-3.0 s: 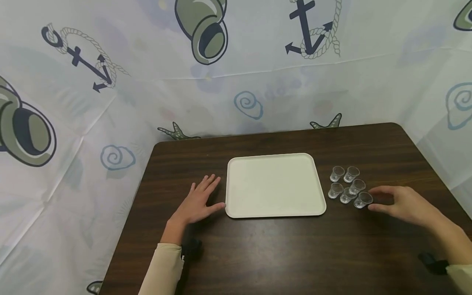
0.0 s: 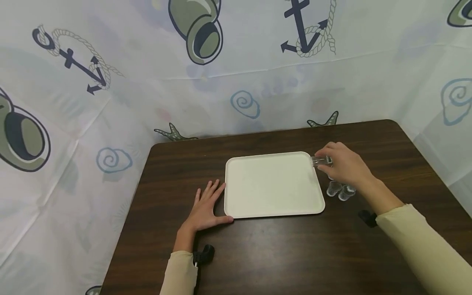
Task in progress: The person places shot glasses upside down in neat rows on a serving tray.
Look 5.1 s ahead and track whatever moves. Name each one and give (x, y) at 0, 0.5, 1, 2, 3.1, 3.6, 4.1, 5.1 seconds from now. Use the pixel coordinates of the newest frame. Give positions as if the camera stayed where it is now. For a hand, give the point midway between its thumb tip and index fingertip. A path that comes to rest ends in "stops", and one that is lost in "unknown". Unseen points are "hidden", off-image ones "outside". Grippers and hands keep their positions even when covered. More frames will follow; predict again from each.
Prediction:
clear shot glass: (321, 161) (303, 161) hidden hidden (297, 162) stops
right hand: (311, 163) (298, 164) (293, 162) (289, 163) (323, 156) (355, 157) (348, 170) (345, 169)

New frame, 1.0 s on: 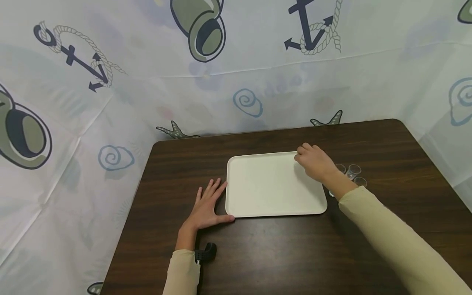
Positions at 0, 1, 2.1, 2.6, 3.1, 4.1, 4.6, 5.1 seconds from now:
clear shot glass: (353, 172) (353, 172) (353, 172) (353, 172) (353, 172) (356, 170) (367, 164) (370, 147)
right hand: (296, 162) (291, 163) (327, 156) (359, 157) (351, 171) (348, 169) (359, 164) (363, 147)

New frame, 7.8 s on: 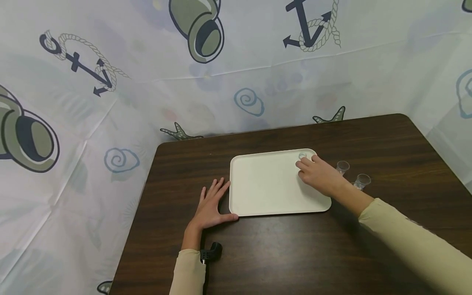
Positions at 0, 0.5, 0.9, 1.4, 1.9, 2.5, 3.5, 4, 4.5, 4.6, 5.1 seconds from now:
right hand: (302, 174) (301, 175) (300, 176) (293, 176) (302, 169) (348, 161) (353, 183) (353, 183) (353, 183) (353, 183) (356, 177)

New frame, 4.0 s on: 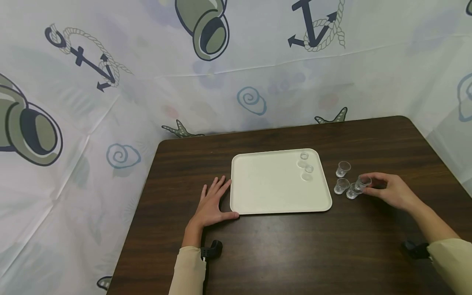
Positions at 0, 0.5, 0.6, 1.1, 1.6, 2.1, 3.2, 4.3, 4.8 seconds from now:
clear shot glass: (363, 184) (362, 183) (363, 184) (365, 175) (364, 163) (343, 158) (306, 156) hidden hidden
right hand: (354, 183) (354, 183) (354, 183) (357, 177) (356, 165) (335, 160) (300, 160) (284, 164) (282, 166)

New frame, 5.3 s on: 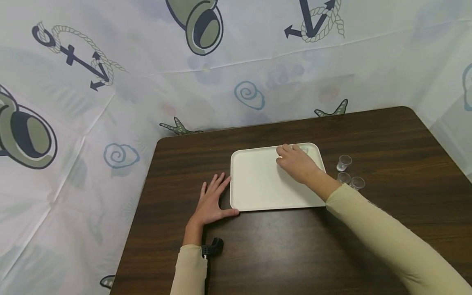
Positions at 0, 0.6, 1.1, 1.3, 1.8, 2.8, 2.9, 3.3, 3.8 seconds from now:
right hand: (279, 163) (274, 162) (283, 155) (295, 149) (329, 142) (336, 166) stops

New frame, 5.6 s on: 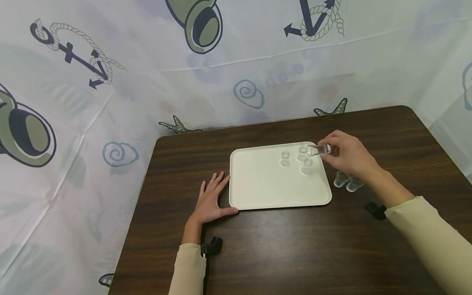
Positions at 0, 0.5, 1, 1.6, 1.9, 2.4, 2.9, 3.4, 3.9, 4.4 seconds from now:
clear shot glass: (319, 150) (301, 163) (294, 168) hidden hidden hidden hidden hidden (294, 170) (294, 170)
right hand: (314, 152) (297, 163) (293, 165) (291, 169) (289, 169) (288, 171) (287, 172) (283, 169) (301, 161) (329, 161)

